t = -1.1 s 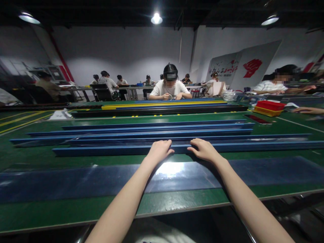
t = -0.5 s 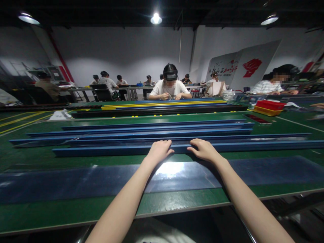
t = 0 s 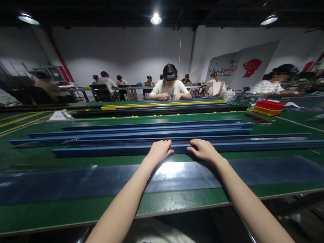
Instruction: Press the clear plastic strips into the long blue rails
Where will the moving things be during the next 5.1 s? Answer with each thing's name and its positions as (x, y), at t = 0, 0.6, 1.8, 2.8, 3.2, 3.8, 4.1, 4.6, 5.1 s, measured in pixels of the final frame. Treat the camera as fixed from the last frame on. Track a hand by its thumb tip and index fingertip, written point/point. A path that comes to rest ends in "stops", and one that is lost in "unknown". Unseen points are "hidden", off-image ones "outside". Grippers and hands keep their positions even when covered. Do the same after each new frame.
long blue rail with clear strip lining: (186, 145) (186, 145) (186, 145) (187, 145) (194, 145) stops

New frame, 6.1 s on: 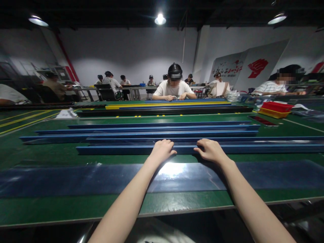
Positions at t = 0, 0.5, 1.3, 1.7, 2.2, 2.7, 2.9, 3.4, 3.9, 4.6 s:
long blue rail with clear strip lining: (208, 146) (208, 146) (214, 146) (215, 146) (215, 146) (215, 146) (216, 146) (220, 145) stops
right hand: (195, 148)/(198, 150) (186, 150)/(190, 149) (194, 149)/(199, 151) (194, 148)/(197, 150) (187, 149)/(189, 149) (188, 149)/(192, 150) (189, 149)/(193, 150) (192, 149)/(195, 149) (191, 150)/(192, 148) (191, 149)/(192, 148)

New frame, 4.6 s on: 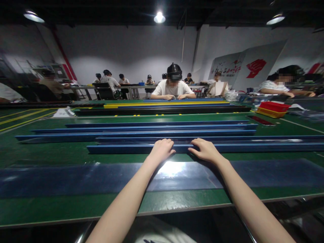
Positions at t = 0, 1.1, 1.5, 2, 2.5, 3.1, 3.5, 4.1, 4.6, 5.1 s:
left hand: (174, 151)/(171, 149) (174, 151)/(171, 149) (174, 151)/(171, 149) (174, 151)/(172, 148) (174, 151)/(172, 148) (174, 151)/(171, 148) (174, 151)/(171, 148) (173, 151)/(177, 144) (171, 150)/(177, 144) (171, 150)/(175, 146)

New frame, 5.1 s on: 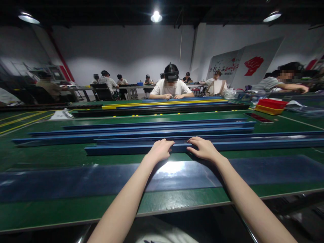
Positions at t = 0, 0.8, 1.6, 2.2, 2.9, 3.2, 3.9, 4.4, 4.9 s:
left hand: (170, 150)/(174, 146) (170, 150)/(171, 149) (171, 150)/(167, 147) (171, 150)/(168, 145) (171, 150)/(167, 146) (171, 150)/(167, 146) (171, 150)/(167, 146) (171, 150)/(170, 148) (171, 151)/(166, 146)

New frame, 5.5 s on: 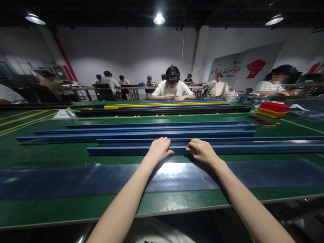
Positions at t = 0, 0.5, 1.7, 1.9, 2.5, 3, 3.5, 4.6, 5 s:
long blue rail with clear strip lining: (218, 146) (218, 147) (219, 146) (218, 147) (218, 147) (226, 147) (227, 146) (234, 146) (235, 146)
right hand: (187, 148)/(189, 150) (188, 149)/(190, 152) (182, 151)/(185, 151) (182, 150)/(185, 151) (183, 150)/(187, 151) (192, 149)/(196, 152) (182, 151)/(186, 151) (190, 149)/(195, 152) (191, 149)/(195, 152)

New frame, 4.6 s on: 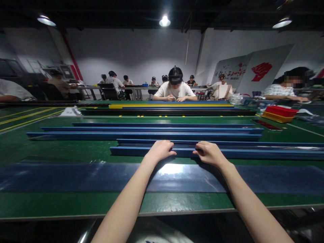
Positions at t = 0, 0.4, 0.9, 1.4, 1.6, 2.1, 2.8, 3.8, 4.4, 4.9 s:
left hand: (176, 153)/(171, 151) (175, 153)/(171, 152) (176, 153)/(176, 153) (177, 153)/(179, 150) (177, 154)/(177, 151) (175, 154)/(170, 150) (176, 153)/(164, 152) stops

